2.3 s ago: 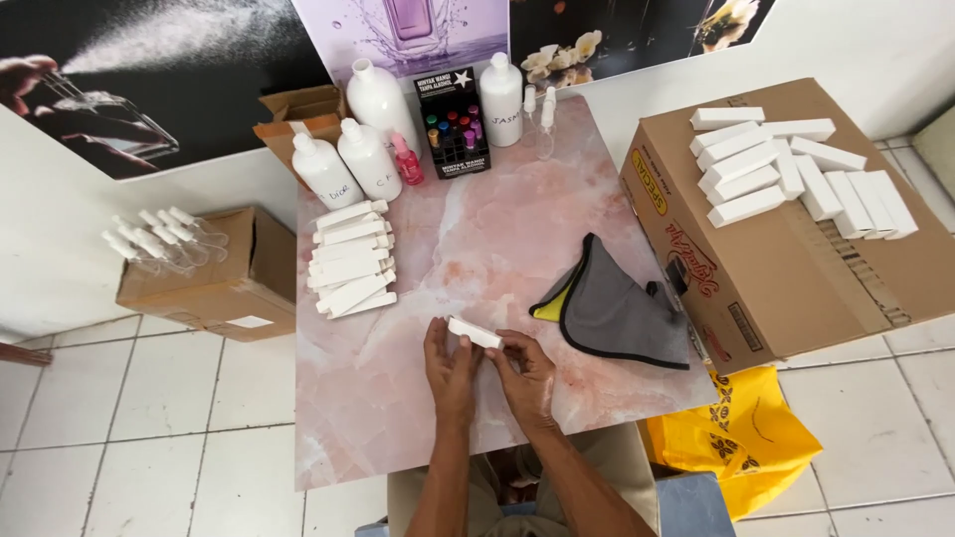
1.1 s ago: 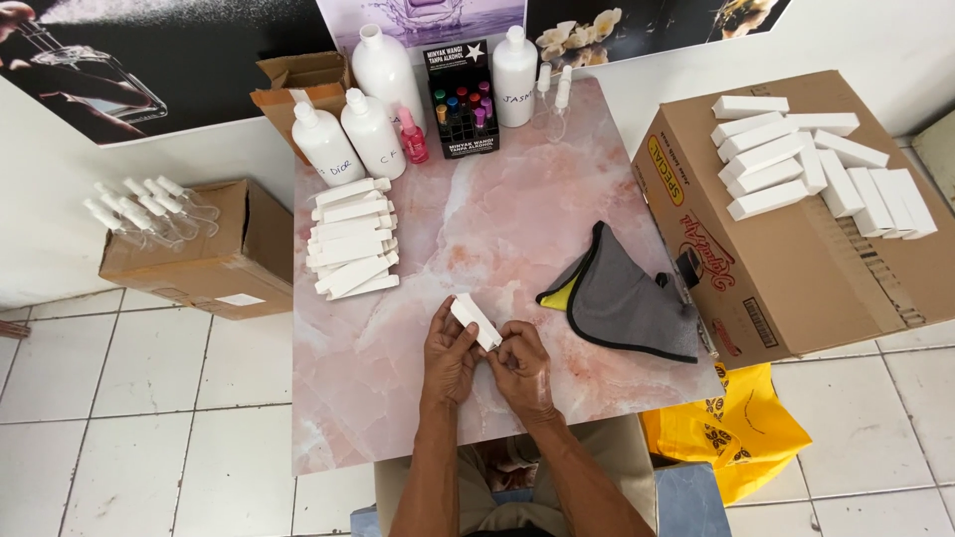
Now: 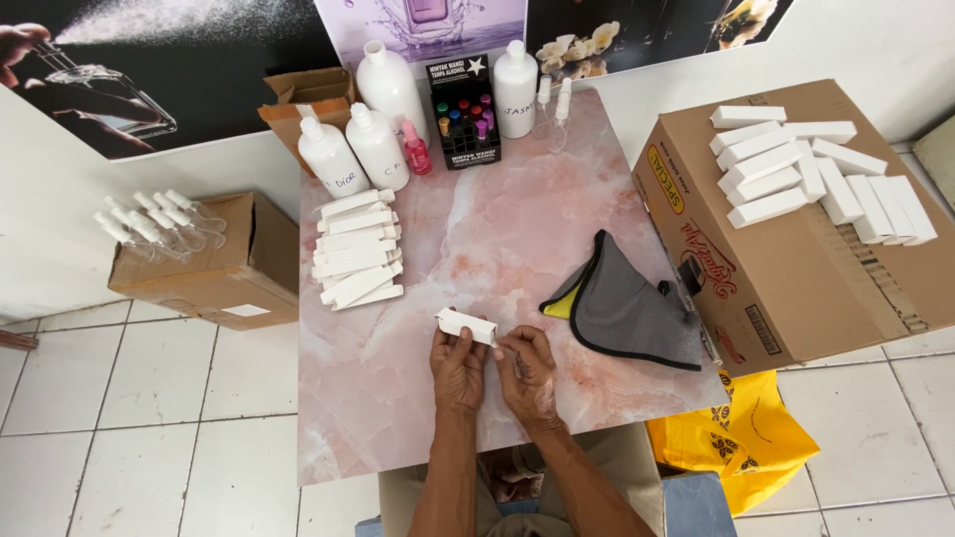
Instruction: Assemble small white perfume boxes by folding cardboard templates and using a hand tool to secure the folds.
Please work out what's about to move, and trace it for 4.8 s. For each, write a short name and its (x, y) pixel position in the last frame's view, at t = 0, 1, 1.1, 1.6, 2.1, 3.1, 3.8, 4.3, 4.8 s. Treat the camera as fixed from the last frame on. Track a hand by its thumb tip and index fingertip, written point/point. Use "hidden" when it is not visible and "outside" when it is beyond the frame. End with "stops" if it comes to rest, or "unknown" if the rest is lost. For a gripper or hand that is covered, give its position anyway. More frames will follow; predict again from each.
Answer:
flat white cardboard box template: (467, 327) (471, 331) (471, 332) (475, 329) (481, 334) (480, 325) (486, 333) stops
left hand: (469, 328)/(451, 311) (470, 332)/(464, 321) (470, 334)/(464, 323) (472, 324)/(461, 321) (472, 325)/(468, 321) (474, 320)/(476, 326) (472, 323)/(480, 333) (484, 327)/(485, 329) (487, 333)/(489, 340)
right hand: (499, 347)/(497, 337) (496, 347)/(500, 341) (494, 348)/(503, 345) (497, 351)/(498, 337) (492, 349)/(500, 350) (501, 342)/(498, 340) (522, 320)/(511, 335) (507, 339)/(508, 343) (513, 345)/(514, 333)

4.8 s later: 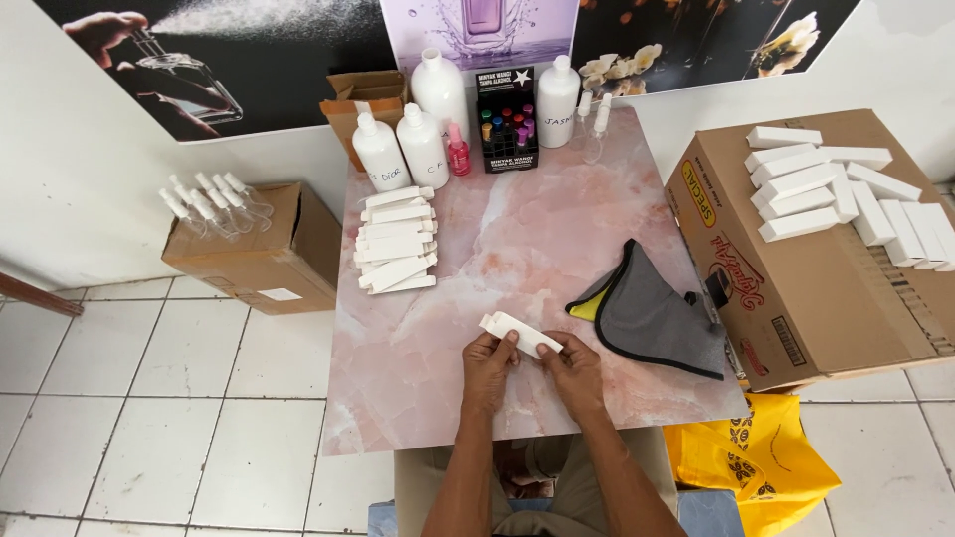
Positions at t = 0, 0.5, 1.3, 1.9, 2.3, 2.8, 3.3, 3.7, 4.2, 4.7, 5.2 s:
left hand: (518, 330)/(519, 338) (512, 328)/(514, 321) (532, 343)/(527, 327) (531, 344)/(526, 331) (529, 330)/(528, 326) (522, 327)/(521, 323) (515, 320)/(513, 311) (509, 315)/(482, 295) (505, 332)/(491, 310) (497, 332)/(496, 320) (509, 342)/(511, 332)
right hand: (541, 345)/(543, 334) (521, 365)/(527, 352) (539, 337)/(538, 331) (537, 337)/(534, 333) (536, 352)/(533, 356) (526, 362)/(526, 366) (527, 364)/(527, 367) (531, 356)/(530, 349) (528, 361)/(530, 351) (528, 361)/(528, 352) (591, 293)/(594, 282)

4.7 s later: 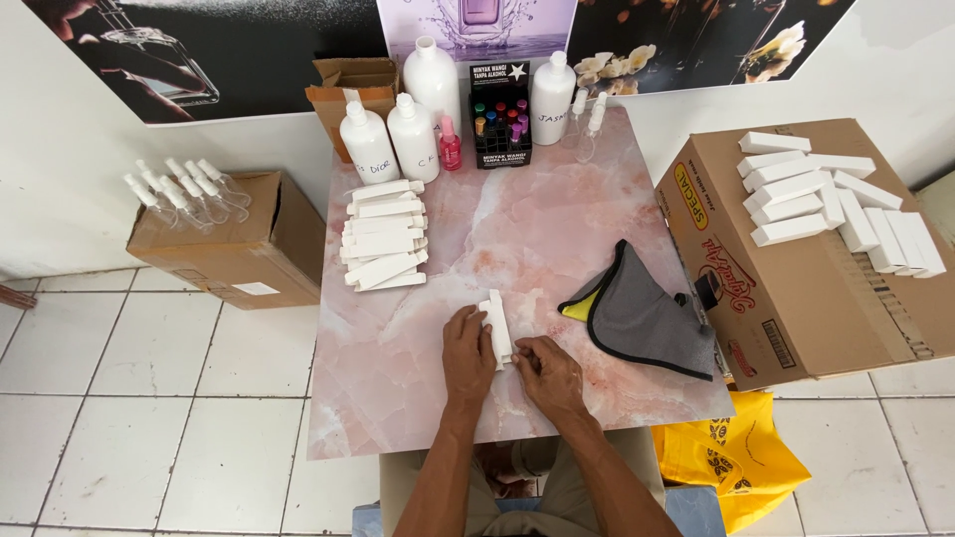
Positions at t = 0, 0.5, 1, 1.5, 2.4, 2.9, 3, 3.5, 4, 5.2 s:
grey and yellow cloth with black trim: (640, 318) (640, 318) (651, 324) (651, 340) (621, 338) (636, 340) (633, 342) (615, 333) (610, 325) (624, 332)
left hand: (485, 326)/(485, 314) (497, 337)/(498, 327) (497, 337)/(491, 326) (519, 347)/(495, 327) (501, 339)/(499, 332) (505, 341)/(503, 332) (500, 341)/(502, 333) (507, 342)/(505, 332) (508, 345)/(504, 335) (498, 351)/(506, 338)
right hand: (517, 356)/(516, 346) (580, 288)/(583, 277) (581, 285)/(583, 269) (563, 304)/(566, 297) (536, 301)/(530, 294) (581, 295)/(580, 286) (560, 302)/(556, 295) (520, 314)/(514, 311) (517, 322)/(504, 319) (522, 334)/(513, 335)

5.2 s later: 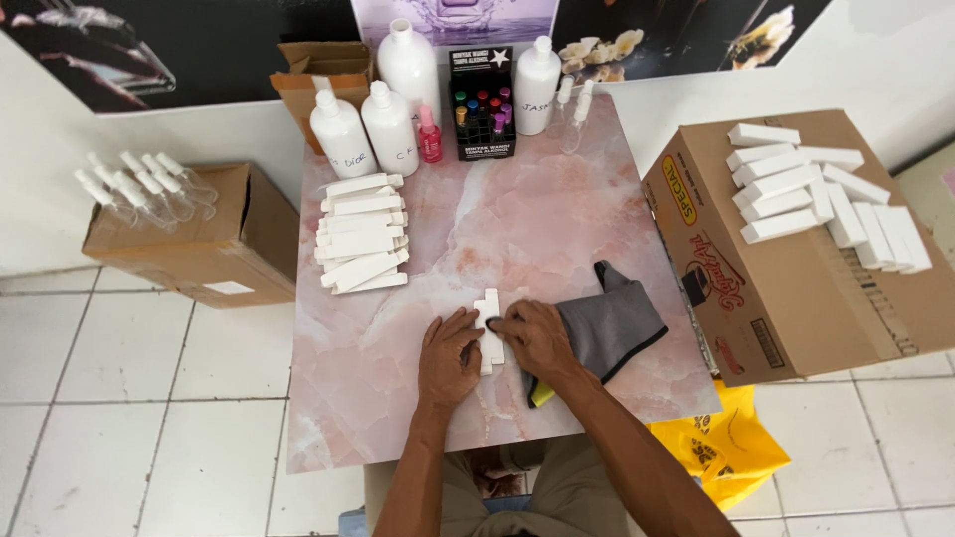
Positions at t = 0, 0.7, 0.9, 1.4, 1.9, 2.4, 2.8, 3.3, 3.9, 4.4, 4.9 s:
grey and yellow cloth with black trim: (603, 328) (600, 315) (600, 327) (605, 345) (596, 317) (602, 354) (604, 358) (593, 327) (606, 356) (610, 363) (606, 355)
right hand: (501, 328)/(492, 330) (497, 314)/(494, 314) (499, 324)/(492, 326) (500, 350)/(496, 352) (494, 300)/(486, 299) (498, 336)/(489, 335) (500, 338)/(490, 339) (491, 301)/(484, 299) (500, 361)/(490, 367) (511, 375)/(496, 376) (502, 342)/(490, 340)

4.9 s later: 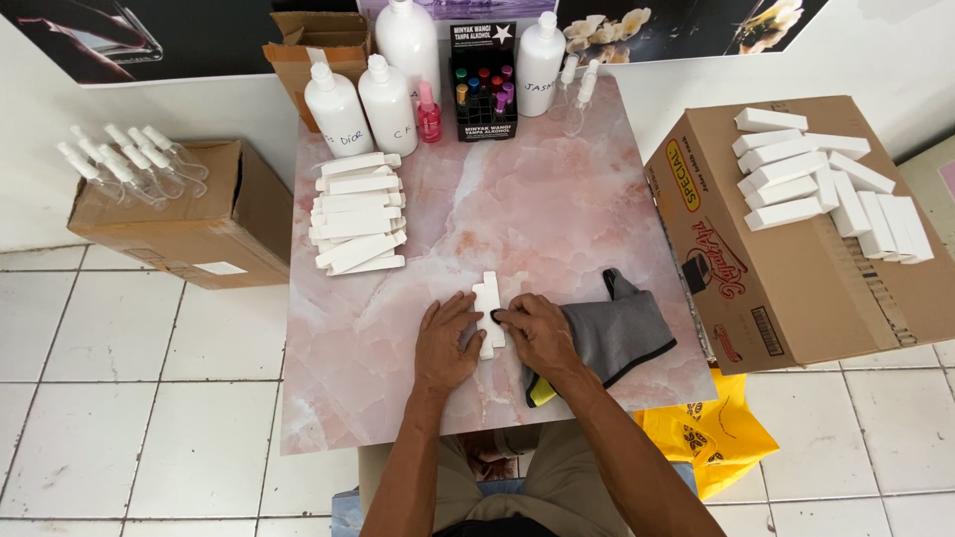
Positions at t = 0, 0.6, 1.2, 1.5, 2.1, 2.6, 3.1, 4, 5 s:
flat white cardboard box template: (489, 313) (480, 308) (462, 315) (468, 308) (476, 324) (483, 323) (480, 326) (474, 324) (473, 323)
grey and yellow cloth with black trim: (610, 334) (624, 341) (626, 342) (627, 343) (627, 341) (611, 325) (594, 314) (592, 342) (583, 328)
left hand: (483, 332)/(483, 315) (495, 314)/(458, 290) (466, 314)/(453, 297) (467, 319)/(460, 314) (469, 334)/(473, 326) (478, 335)/(479, 324) (480, 346)/(478, 325) (472, 349)/(469, 309) (473, 347)/(466, 328)
right hand: (505, 320)/(494, 318) (531, 310)/(523, 297) (529, 314)/(522, 302) (531, 313)/(522, 300) (530, 312)/(522, 300) (508, 320)/(496, 314) (485, 306)/(482, 303) (486, 362)/(482, 363) (477, 319)/(467, 319)

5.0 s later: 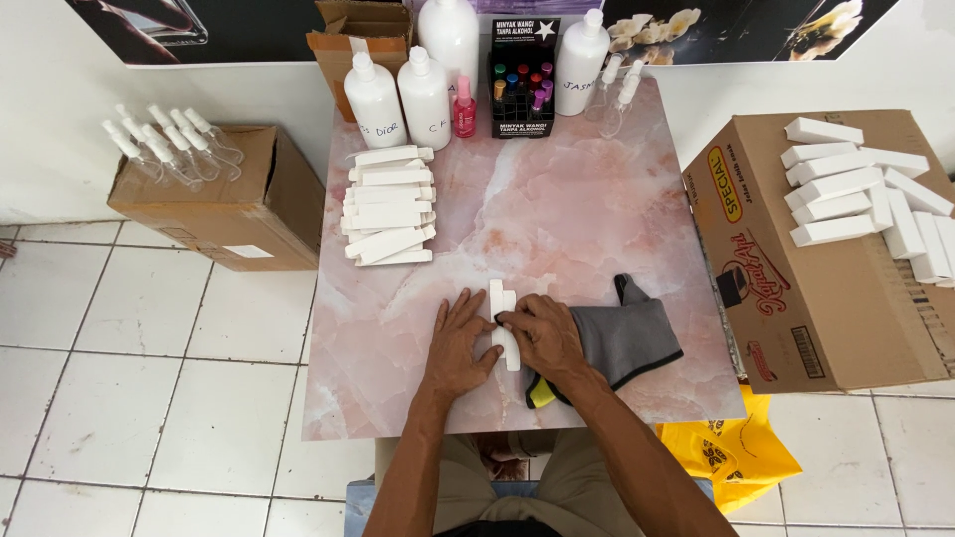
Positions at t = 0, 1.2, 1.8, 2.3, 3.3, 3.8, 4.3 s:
flat white cardboard box template: (503, 324) (514, 322) (524, 313) (529, 325) stops
grey and yellow cloth with black trim: (618, 337) (665, 351) (662, 346) (659, 335) (649, 363) (645, 372) (641, 387)
left hand: (501, 348)/(496, 329) (495, 325)/(518, 304) (524, 329)/(516, 310) (516, 342)/(525, 320) (520, 337)/(530, 307) (518, 331)/(528, 305) (515, 330)/(527, 306)
right hand: (509, 321)/(498, 320) (572, 303)/(568, 294) (559, 308)/(554, 303) (552, 303)/(540, 302) (549, 311)/(540, 303) (540, 332)/(531, 326) (527, 360)/(519, 358)

